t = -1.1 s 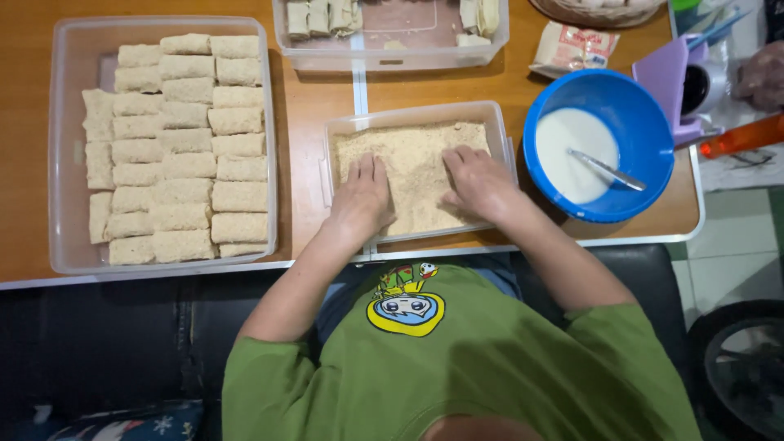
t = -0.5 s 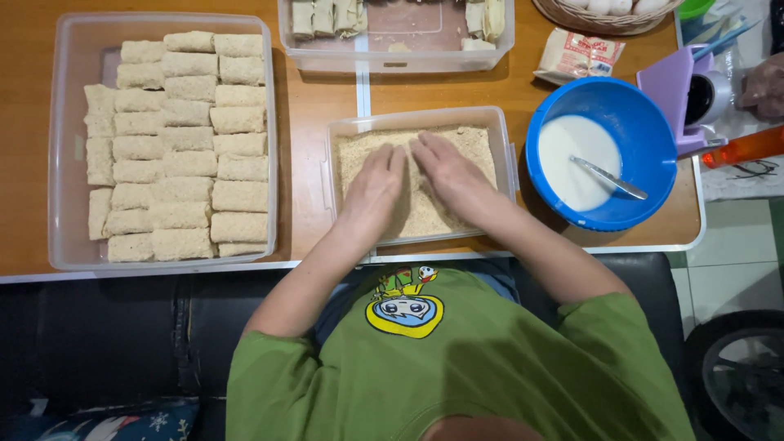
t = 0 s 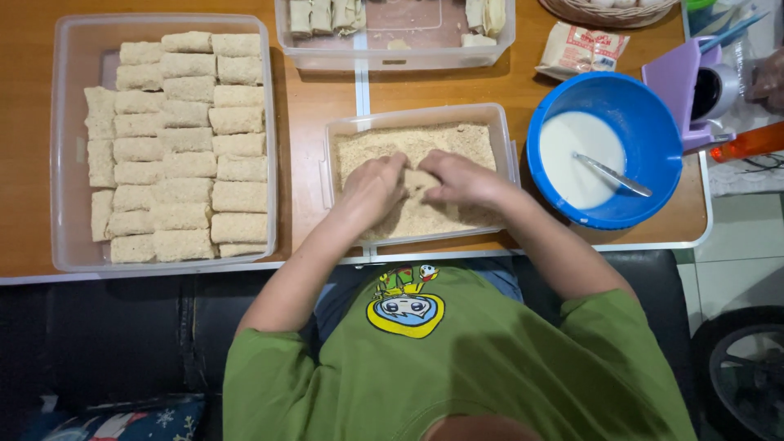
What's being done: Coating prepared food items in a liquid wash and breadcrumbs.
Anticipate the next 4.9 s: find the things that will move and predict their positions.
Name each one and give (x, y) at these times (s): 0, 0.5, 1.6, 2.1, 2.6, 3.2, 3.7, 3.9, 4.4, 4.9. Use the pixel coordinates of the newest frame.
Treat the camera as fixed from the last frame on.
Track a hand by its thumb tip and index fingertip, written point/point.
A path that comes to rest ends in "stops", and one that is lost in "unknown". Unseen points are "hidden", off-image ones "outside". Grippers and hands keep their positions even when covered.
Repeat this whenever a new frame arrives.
breadcrumb-coated roll: (419, 181) (421, 158) hidden hidden (412, 155) (437, 162) (430, 154) (430, 154) hidden hidden
left hand: (404, 188)/(405, 163) (389, 216)/(384, 160) (392, 164)/(404, 136) (392, 177)/(403, 144) (385, 167)/(398, 133) (393, 186)/(401, 138) (389, 208)/(396, 174) (393, 199)/(395, 179) (382, 156)/(404, 125) (389, 168)/(399, 145)
right hand: (424, 201)/(419, 180) (435, 220)/(438, 190) (436, 141)/(425, 125) (420, 190)/(418, 139) (425, 182)/(417, 137) (439, 157)/(431, 136) (419, 223)/(426, 192) (418, 206)/(414, 183) (430, 156)/(425, 123) (410, 206)/(411, 149)

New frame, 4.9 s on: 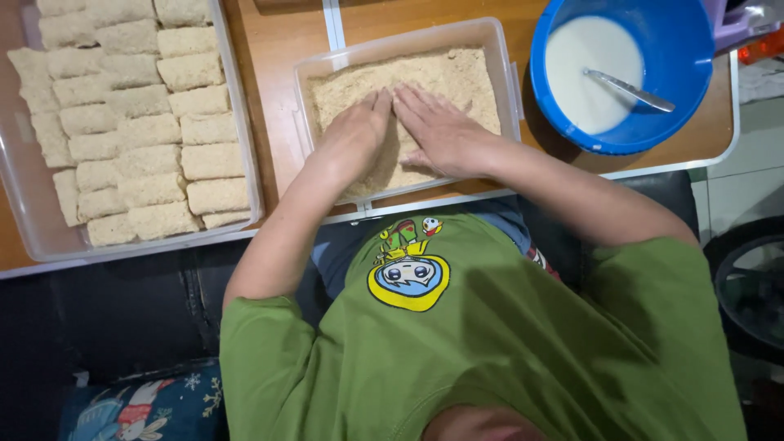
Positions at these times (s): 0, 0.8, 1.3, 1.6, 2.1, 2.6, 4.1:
breadcrumb-coated roll: hidden hidden hidden hidden (427, 103) (431, 106) (415, 116)
left hand: (375, 122)/(384, 91) (378, 96)/(363, 63) (381, 122)/(395, 86) (377, 124)/(380, 86) (389, 129)/(388, 86) (391, 172)/(393, 108) (381, 131)/(384, 91)
right hand: (404, 163)/(398, 94) (409, 71)/(414, 42) (436, 125)/(415, 70) (425, 150)/(395, 100) (446, 86)/(450, 57) (420, 163)/(409, 134) (430, 137)/(428, 103)

